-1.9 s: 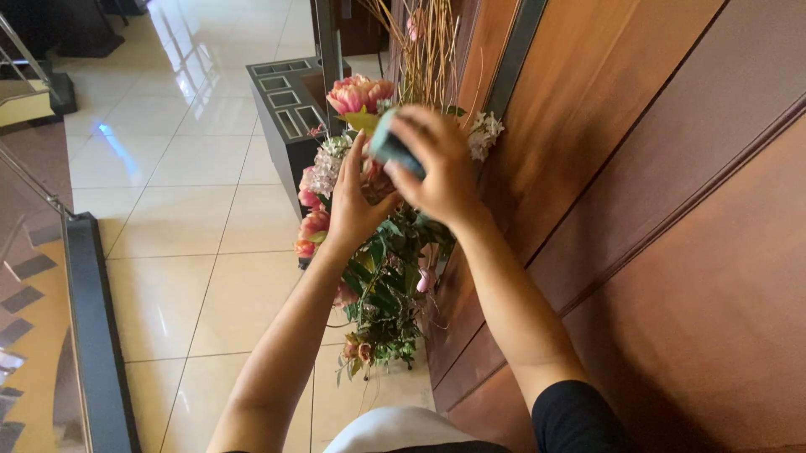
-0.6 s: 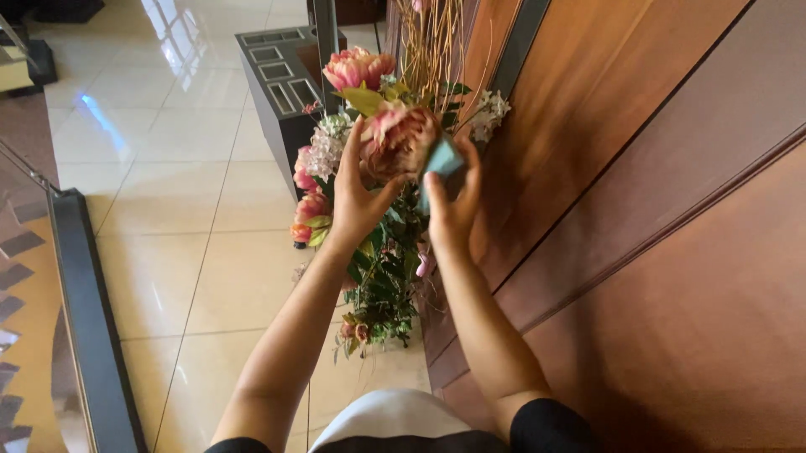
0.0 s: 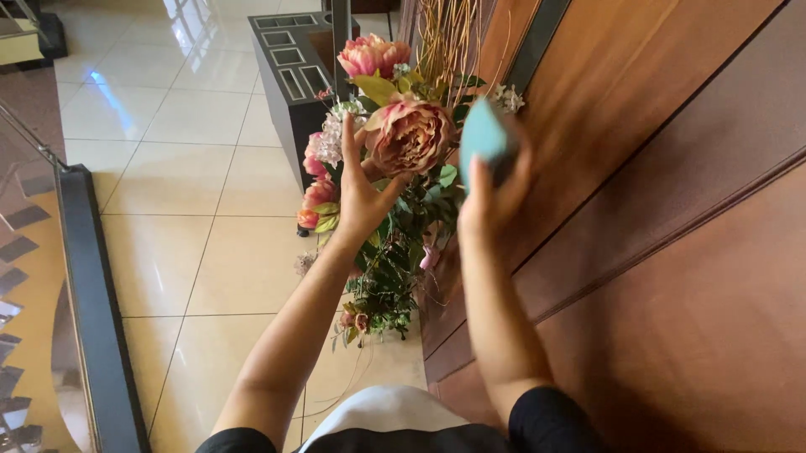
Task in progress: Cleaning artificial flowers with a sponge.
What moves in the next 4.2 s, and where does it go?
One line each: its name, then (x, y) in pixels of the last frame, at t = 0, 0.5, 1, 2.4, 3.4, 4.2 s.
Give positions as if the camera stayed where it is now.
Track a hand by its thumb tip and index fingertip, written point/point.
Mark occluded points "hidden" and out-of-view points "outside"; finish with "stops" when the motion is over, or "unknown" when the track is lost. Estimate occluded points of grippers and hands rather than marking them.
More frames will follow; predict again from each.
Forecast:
teal sponge with dark scouring pad: (486, 141) (416, 95) (391, 135) (485, 138) (467, 174) (481, 170)
left hand: (406, 175)/(341, 117) (414, 180)/(359, 118) (412, 182)/(375, 128) (408, 183)/(362, 123) (408, 184)/(365, 128) (408, 183)/(369, 129)
right hand: (477, 157)/(512, 119) (408, 112)/(406, 68) (387, 150)/(373, 125) (479, 143)/(508, 119) (465, 188)/(498, 159) (483, 176)/(513, 152)

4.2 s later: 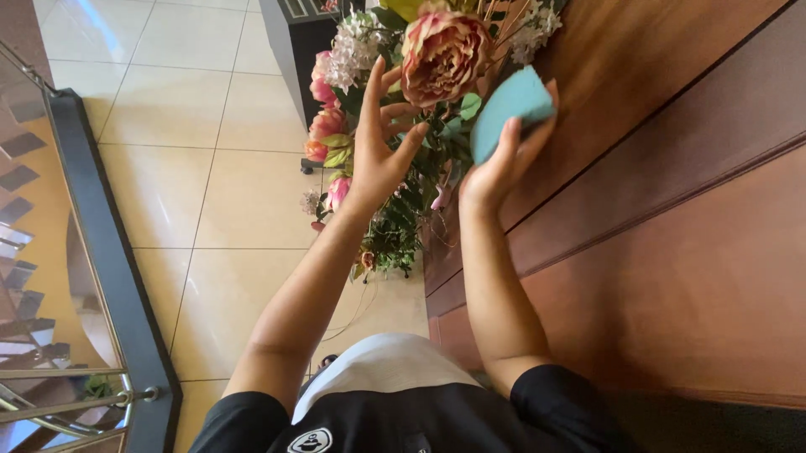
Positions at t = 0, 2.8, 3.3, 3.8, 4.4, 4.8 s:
teal sponge with dark scouring pad: (511, 111) (395, 50) (507, 30) (496, 68) (486, 109) (466, 115)
right hand: (515, 119)/(552, 87) (408, 52)/(390, 30) (515, 20)/outside (523, 69)/(534, 24) (503, 108)/(533, 78) (478, 113)/(503, 87)

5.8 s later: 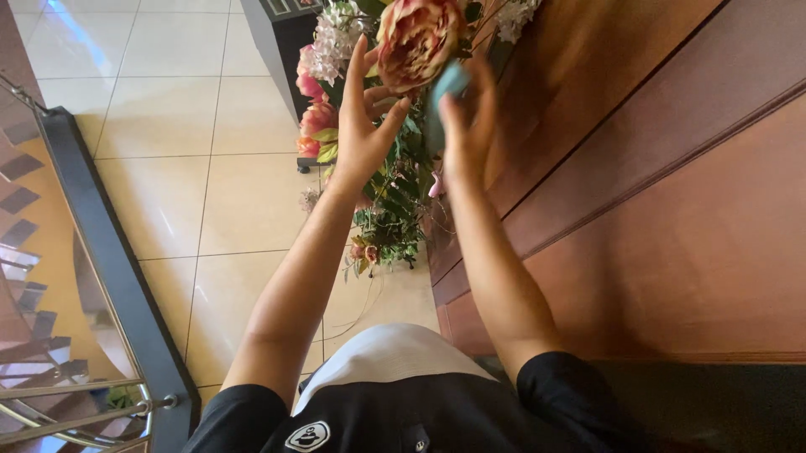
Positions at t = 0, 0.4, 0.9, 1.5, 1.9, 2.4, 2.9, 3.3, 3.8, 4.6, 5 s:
teal sponge with dark scouring pad: (446, 101) (481, 79) (484, 82) (466, 97) (483, 62) (479, 88) (493, 100) (505, 64) (518, 7) (374, 17) (377, 40)
left hand: (405, 101)/(356, 39) (409, 106)/(365, 43) (411, 107)/(364, 44) (412, 109)/(364, 48) (413, 112)/(368, 52) (416, 108)/(367, 48) (415, 104)/(364, 37) (412, 100)/(361, 31) (416, 96)/(362, 26) (426, 104)/(377, 46) (420, 99)/(390, 56)
right hand: (446, 100)/(483, 62) (482, 79)/(515, 42) (484, 83)/(506, 50) (484, 96)/(489, 55) (498, 65)/(503, 22) (490, 92)/(491, 44) (511, 106)/(507, 50) (520, 70)/(524, 18) (519, 5)/outside (384, 25)/outside (391, 46)/(364, 24)

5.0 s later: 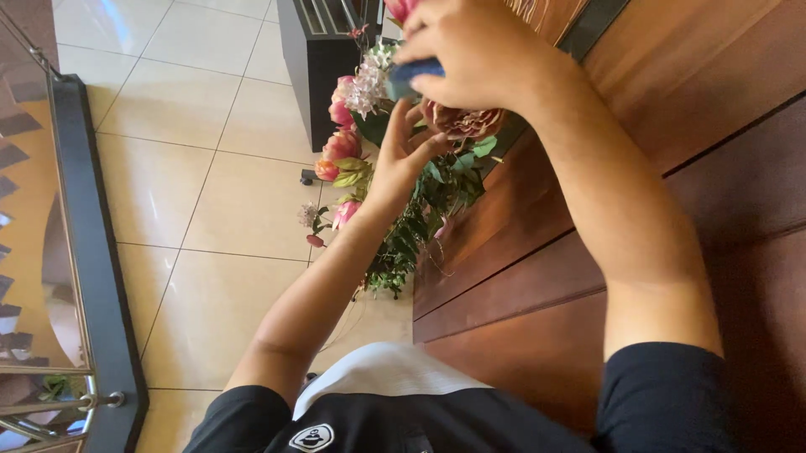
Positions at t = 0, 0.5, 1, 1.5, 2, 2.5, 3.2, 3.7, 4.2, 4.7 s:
teal sponge with dark scouring pad: (412, 78) (440, 60) (536, 129) (475, 172) (489, 161) (514, 159) (538, 139) (521, 144) (502, 169) (539, 161)
left hand: (440, 136)/(418, 92) (436, 147)/(418, 99) (430, 137)/(411, 91) (430, 143)/(411, 95) (437, 149)/(418, 96) (442, 144)/(421, 93) (454, 142)/(430, 89) (460, 136)/(431, 84) (451, 138)/(423, 83) (441, 153)/(425, 96)
right hand: (424, 86)/(403, 62) (439, 79)/(421, 30) (523, 145)/(556, 107) (480, 176)/(521, 139) (478, 170)/(531, 139) (514, 165)/(553, 141) (524, 156)/(572, 124) (524, 145)/(567, 117) (501, 168)/(550, 134) (538, 165)/(588, 138)

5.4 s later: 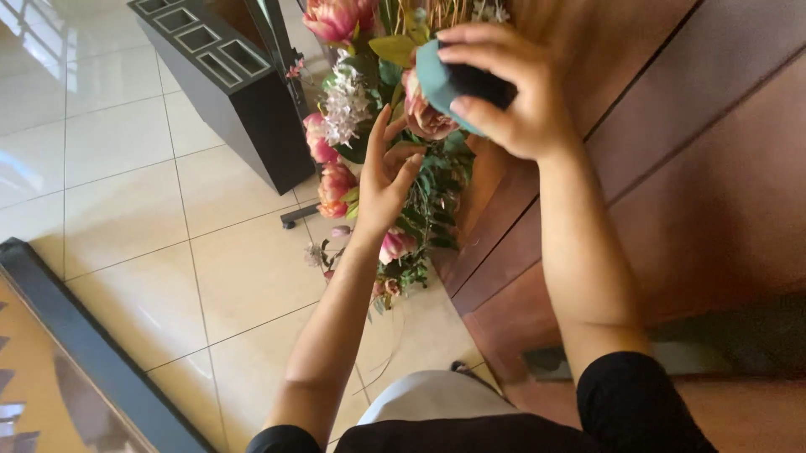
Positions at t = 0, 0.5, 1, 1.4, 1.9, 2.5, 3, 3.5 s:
teal sponge with dark scouring pad: (456, 86) (531, 62) (530, 147) (481, 190) (276, 235) (208, 237) (194, 195) (204, 190)
left hand: (418, 160)/(384, 109) (416, 142)/(377, 99) (411, 190)/(370, 158) (315, 248)/(273, 228) (173, 311)/(118, 289) (120, 296)/(93, 279) (120, 223)/(74, 217) (133, 208)/(93, 197)
right hand: (455, 87)/(449, 43) (523, 87)/(522, 38) (550, 156)/(535, 114) (500, 205)/(491, 158) (289, 242)/(278, 201) (205, 235)/(194, 211) (187, 193)/(175, 175) (194, 180)/(185, 167)

